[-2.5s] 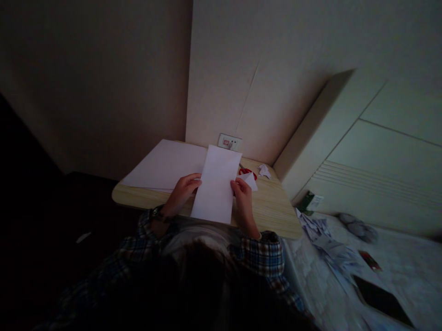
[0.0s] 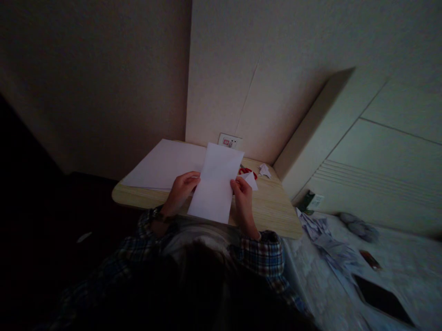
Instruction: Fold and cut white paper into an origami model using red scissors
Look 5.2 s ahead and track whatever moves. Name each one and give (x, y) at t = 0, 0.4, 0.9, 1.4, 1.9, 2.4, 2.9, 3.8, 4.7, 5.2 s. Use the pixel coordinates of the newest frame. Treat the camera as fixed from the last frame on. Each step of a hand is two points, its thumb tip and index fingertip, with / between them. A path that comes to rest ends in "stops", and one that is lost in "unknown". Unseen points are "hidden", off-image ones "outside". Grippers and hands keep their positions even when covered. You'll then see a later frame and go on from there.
creased white paper strip: (215, 181) (213, 181) (214, 181) (213, 188) (213, 193) (213, 195) (211, 179) (214, 179) (219, 163) (212, 179)

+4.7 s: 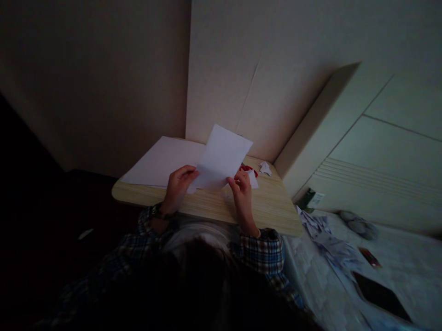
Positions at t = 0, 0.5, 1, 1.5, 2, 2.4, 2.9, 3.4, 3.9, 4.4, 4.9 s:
creased white paper strip: (220, 160) (212, 177) (210, 172) (210, 184) (213, 195) (213, 196) (212, 189) (215, 184) (216, 183) (214, 184) (213, 179)
left hand: (200, 172)/(198, 173) (205, 176)/(201, 168) (209, 181)/(204, 165) (209, 180)/(208, 172) (212, 188)/(213, 187) (212, 190)/(212, 190) (211, 183)/(210, 184) (206, 175)/(202, 181) (207, 179)/(204, 176) (205, 176)/(203, 181) (203, 174)/(202, 171)
right hand: (229, 179)/(228, 178) (227, 179)/(224, 184) (223, 181)/(222, 184) (222, 181)/(220, 183) (236, 176)/(232, 176) (240, 175)/(236, 177) (229, 177)/(227, 176) (228, 178)/(224, 178) (230, 178)/(227, 178) (225, 179)/(224, 177) (224, 181)/(221, 177)

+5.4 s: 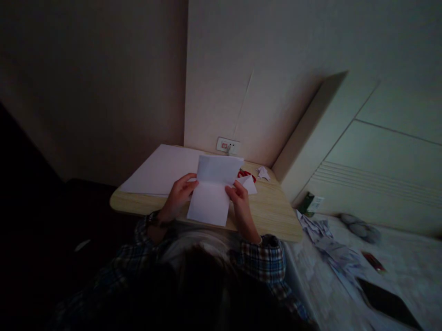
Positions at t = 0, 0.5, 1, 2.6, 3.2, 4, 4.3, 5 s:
creased white paper strip: (213, 188) (211, 202) (210, 201) (212, 202) (207, 204) (208, 193) (208, 196) (207, 190)
right hand: (225, 187)/(223, 182) (227, 192)/(220, 191) (227, 192)/(218, 190) (244, 182)/(224, 189) (216, 190)/(214, 194) (220, 187)/(218, 191) (220, 187)/(219, 188) (220, 187)/(218, 186)

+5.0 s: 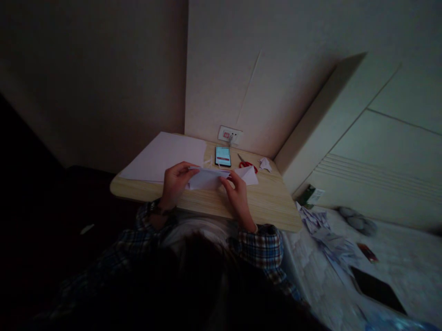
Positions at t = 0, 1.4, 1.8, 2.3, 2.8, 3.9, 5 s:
creased white paper strip: (208, 179) (207, 183) (207, 182) (206, 184) (207, 185) (213, 187) (219, 181)
left hand: (200, 170)/(198, 169) (201, 171)/(194, 176) (199, 170)/(195, 175) (199, 171)/(195, 176) (199, 171)/(195, 175) (219, 176)/(219, 179) (203, 171)/(204, 174)
right hand: (221, 177)/(219, 175) (222, 177)/(218, 178) (223, 177)/(219, 180) (223, 177)/(219, 178) (228, 176)/(224, 178) (223, 178)/(216, 180) (241, 176)/(237, 178)

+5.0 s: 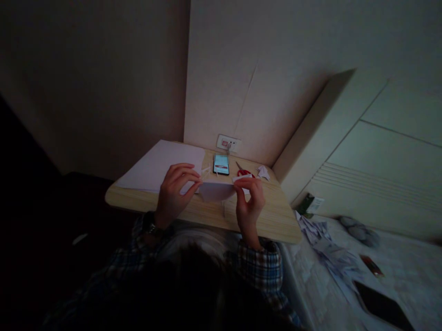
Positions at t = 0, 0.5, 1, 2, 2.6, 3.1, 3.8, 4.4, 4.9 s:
creased white paper strip: (216, 191) (217, 193) (218, 192) (221, 161) (223, 152) (220, 152) (214, 163) (218, 158) (213, 161)
left hand: (200, 180)/(201, 184) (202, 181)/(202, 185) (202, 181)/(202, 184) (215, 153)/(215, 153) (220, 146)/(223, 146) (216, 152)/(219, 151) (211, 160)/(215, 162) (208, 162)/(201, 167) (210, 170)/(204, 169)
right hand: (238, 185)/(234, 188) (239, 184)/(236, 186) (237, 183)/(235, 186) (232, 148)/(229, 151) (226, 149)/(224, 148) (226, 149)/(221, 148) (217, 157)/(212, 158) (229, 169)/(248, 159) (221, 171)/(219, 183)

